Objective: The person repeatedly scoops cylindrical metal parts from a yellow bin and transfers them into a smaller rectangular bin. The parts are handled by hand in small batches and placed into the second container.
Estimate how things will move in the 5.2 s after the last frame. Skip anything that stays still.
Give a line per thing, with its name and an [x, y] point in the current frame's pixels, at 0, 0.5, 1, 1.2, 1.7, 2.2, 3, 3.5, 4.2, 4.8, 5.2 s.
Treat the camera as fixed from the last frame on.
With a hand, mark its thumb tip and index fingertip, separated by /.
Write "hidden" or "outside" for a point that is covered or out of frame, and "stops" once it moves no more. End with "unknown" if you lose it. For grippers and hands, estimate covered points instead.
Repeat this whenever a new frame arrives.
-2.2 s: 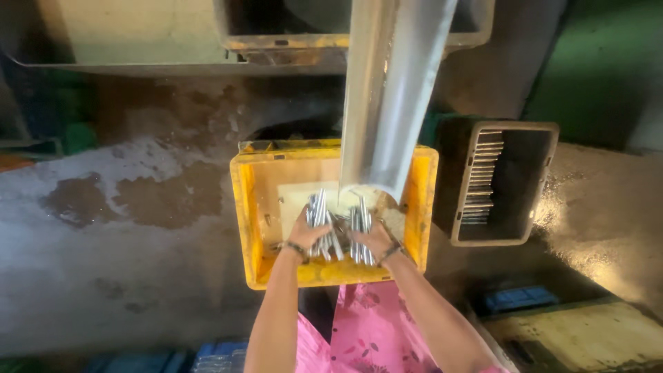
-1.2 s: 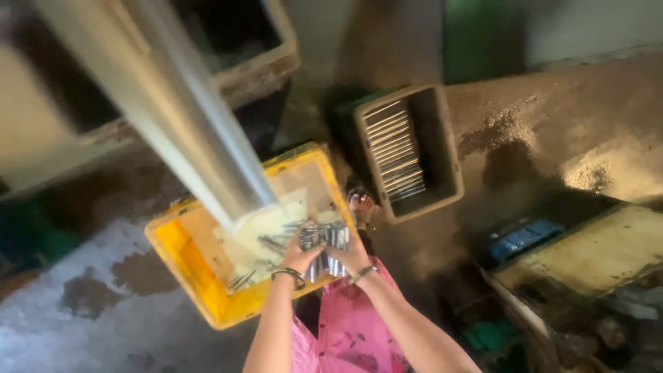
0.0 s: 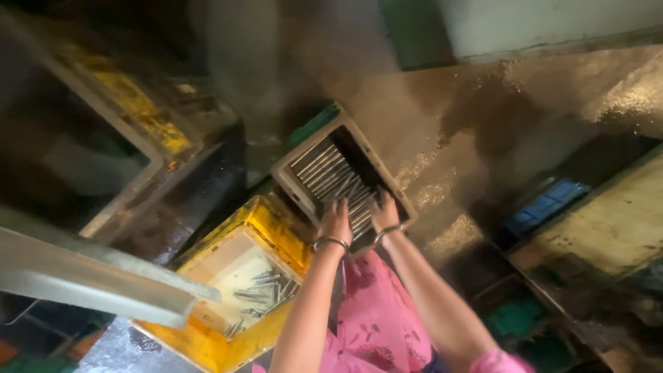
bunch of metal rods: hidden hidden hidden hidden hidden hidden [268, 296] [264, 301] [262, 291] [269, 319] [283, 308]
bunch of metal rods: hidden hidden hidden hidden hidden hidden hidden hidden [264, 322] [246, 333] [254, 322]
left hand: [346, 218]/[343, 197] [289, 286]/[290, 272] [229, 327]/[207, 317] [241, 320]/[219, 304] [261, 312]/[259, 297] [258, 332]/[250, 311] [242, 344]/[241, 335] [236, 339]/[236, 332] [252, 323]/[254, 317] [260, 331]/[254, 316] [259, 325]/[258, 313]
right hand: [372, 198]/[382, 191] [353, 172]/[365, 170] [282, 273]/[276, 257] [265, 316]/[248, 285] [260, 303]/[250, 281] [259, 299]/[249, 290] [255, 306]/[253, 301] [251, 309]/[250, 306] [243, 291]/[258, 273] [257, 328]/[262, 296] [281, 325]/[283, 298]

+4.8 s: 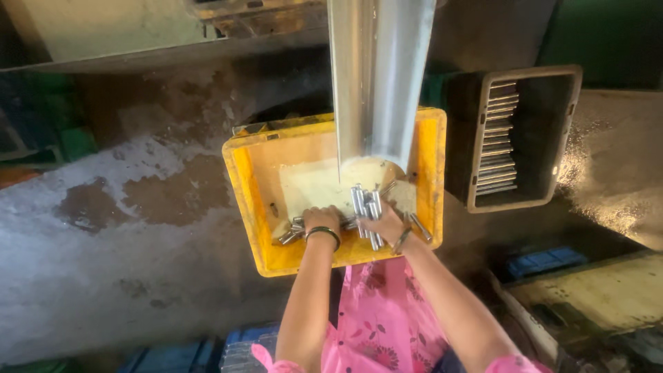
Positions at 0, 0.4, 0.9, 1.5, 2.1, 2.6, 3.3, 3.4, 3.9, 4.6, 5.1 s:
bunch of metal rods: [368, 216] [374, 215] [491, 129] hidden hidden hidden hidden hidden hidden hidden hidden
bunch of metal rods: [316, 224] [322, 219] [312, 215] [358, 192] [348, 205] [320, 232] [318, 229] [317, 227] stops
bunch of metal rods: hidden hidden hidden hidden hidden [375, 204] [368, 187] [367, 184] [385, 184] [374, 194] [368, 197]
left hand: [335, 227]/[330, 212] [331, 223]/[330, 212] [326, 227]/[314, 205] [359, 207]/[368, 177] [345, 215]/[342, 198] [321, 237]/[317, 221] [317, 232]/[312, 217] [317, 232]/[312, 218] [319, 234]/[311, 218] [318, 232]/[311, 214] [317, 229]/[310, 213]
right hand: [356, 217]/[363, 192] [367, 229]/[373, 206] [499, 140]/[496, 123] [456, 150]/[458, 126] [399, 191]/[380, 171] [393, 205]/[358, 193] [374, 193]/[361, 176] [376, 193]/[362, 175] [373, 193]/[358, 187] [370, 199]/[360, 184] [366, 194]/[364, 177]

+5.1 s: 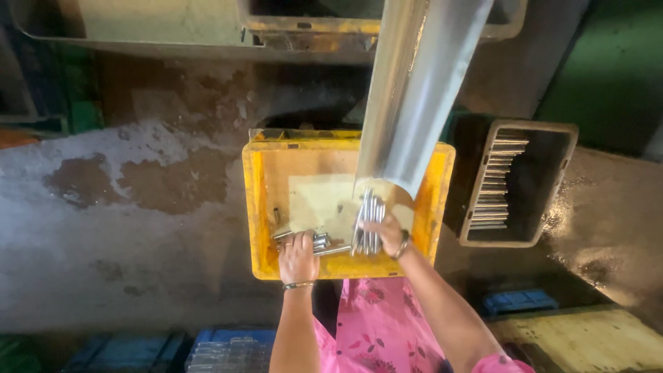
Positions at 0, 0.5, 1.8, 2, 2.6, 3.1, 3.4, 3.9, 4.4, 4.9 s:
bunch of metal rods: [310, 242] [308, 237] [432, 217] [469, 194] [486, 155] [466, 159] hidden hidden hidden hidden
bunch of metal rods: [369, 223] [373, 220] [494, 174] hidden hidden hidden hidden hidden hidden hidden
left hand: [314, 246]/[311, 230] [315, 247]/[310, 230] [465, 219]/[448, 200] [489, 204]/[480, 183] [486, 163]/[498, 140] [465, 207]/[470, 188] [432, 195]/[411, 171] [419, 180]/[405, 162] [422, 189]/[406, 163] [426, 187]/[409, 162]
right hand: [367, 220]/[367, 203] [366, 226]/[375, 202] [476, 198]/[482, 174] [485, 198]/[477, 187] [502, 162]/[494, 156] [503, 144]/[510, 154] [492, 153]/[522, 149] [493, 171]/[498, 172] [473, 182]/[486, 163] [486, 181]/[478, 155]

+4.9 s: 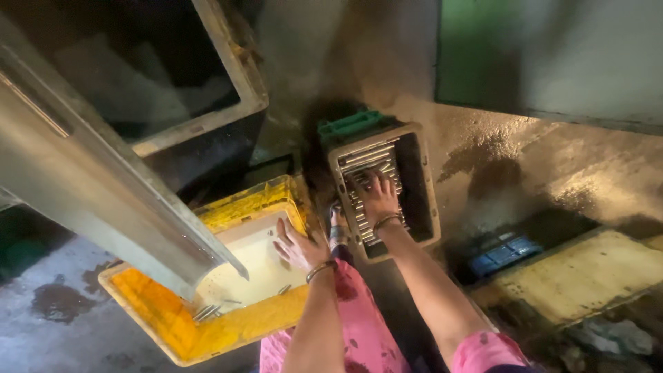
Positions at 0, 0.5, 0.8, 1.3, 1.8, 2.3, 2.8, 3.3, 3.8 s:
left hand: [311, 230]/[282, 217] [306, 228]/[281, 218] [306, 229]/[281, 218] [308, 225]/[281, 217] [309, 223]/[280, 206] [206, 274]/[181, 245] [218, 271]/[207, 249] [230, 265]/[208, 240] [227, 268]/[218, 239]
right hand: [372, 194]/[353, 175] [384, 147]/[391, 142] [400, 140]/[406, 141] [404, 149]/[392, 152] [368, 205]/[370, 195] [233, 264]/[254, 249] [257, 276]/[249, 246] [265, 223]/[266, 208] [258, 225]/[261, 213]

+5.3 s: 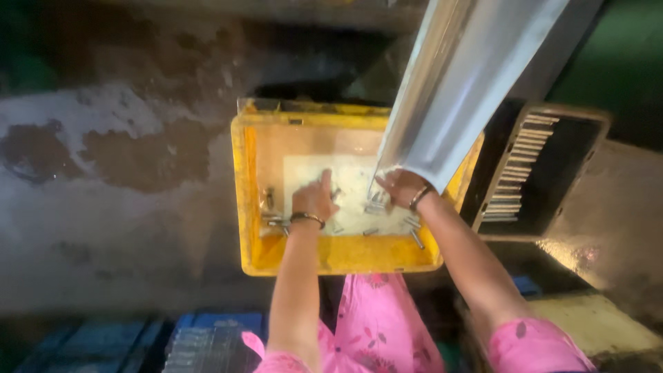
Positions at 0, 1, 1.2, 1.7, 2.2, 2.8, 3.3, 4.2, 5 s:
bunch of metal rods: hidden [348, 183] [347, 196] [353, 211] [368, 229] [373, 203] [376, 244] [384, 236] [388, 224]
left hand: [335, 204]/[327, 170] [346, 204]/[320, 178] [349, 208]/[332, 190] [358, 215]/[342, 185] [364, 247]/[354, 210] [379, 194]/[360, 164] [370, 234]/[363, 216] [377, 220]/[368, 211] [388, 207]/[366, 196]
right hand: [389, 207]/[376, 178] [362, 196]/[380, 191] [359, 201]/[378, 181] [363, 203]/[359, 195] [365, 240]/[370, 219] [377, 189]/[380, 189] [372, 248]/[376, 220] [378, 245]/[378, 228] [378, 237]/[381, 223]

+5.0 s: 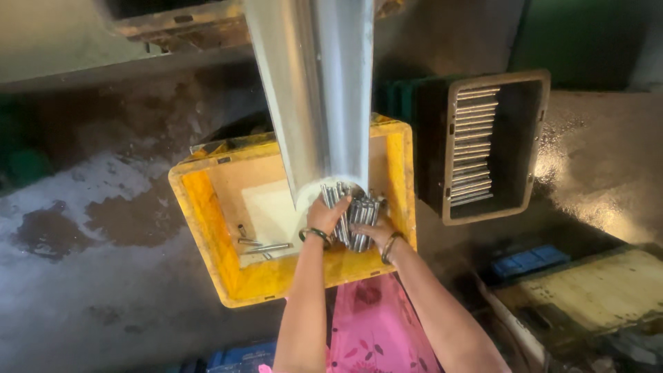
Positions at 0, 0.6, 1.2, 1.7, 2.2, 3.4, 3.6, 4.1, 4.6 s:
bunch of metal rods: [350, 216] [345, 201] [402, 242] [526, 192] [509, 179] [487, 184] stops
left hand: [350, 199]/[332, 194] [339, 188]/[340, 184] [400, 242]/[385, 211] [514, 198]/[503, 159] [484, 177]/[484, 147] [287, 194]/[273, 161] [291, 197]/[276, 165] [289, 194]/[289, 185] [289, 200]/[289, 187]
right hand: [352, 229]/[354, 216] [352, 180]/[351, 174] [390, 244]/[394, 227] [490, 197]/[489, 191] [484, 192]/[503, 181] [351, 189]/[365, 154] [350, 195]/[362, 171] [322, 216]/[328, 191] [328, 201]/[334, 167]

